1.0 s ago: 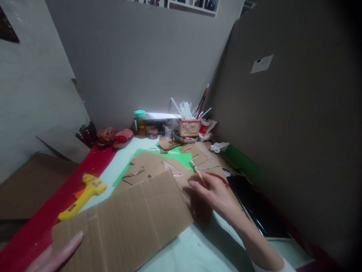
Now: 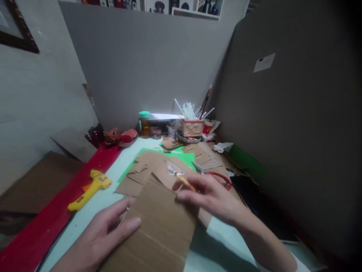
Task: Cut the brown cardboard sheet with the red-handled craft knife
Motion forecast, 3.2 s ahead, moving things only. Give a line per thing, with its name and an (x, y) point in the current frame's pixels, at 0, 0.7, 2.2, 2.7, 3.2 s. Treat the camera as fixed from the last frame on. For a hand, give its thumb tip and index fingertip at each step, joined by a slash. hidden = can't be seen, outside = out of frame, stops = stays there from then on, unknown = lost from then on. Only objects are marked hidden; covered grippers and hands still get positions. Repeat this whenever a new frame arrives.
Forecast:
brown cardboard sheet: (158, 230) (153, 212) (147, 208) (155, 197) (155, 203)
yellow patterned pencil: (186, 182) (176, 165) (200, 154) (213, 161) (208, 166)
clear plastic set square: (174, 168) (171, 171) (190, 159) (192, 153) (188, 158)
left hand: (141, 207)/(138, 199) (131, 190)/(127, 185) (132, 170)/(132, 174) (135, 172)/(128, 178) (137, 173)/(136, 176)
right hand: (176, 191)/(176, 194) (177, 175)/(179, 171) (189, 159)/(188, 165) (197, 153)/(194, 154) (190, 160)/(190, 163)

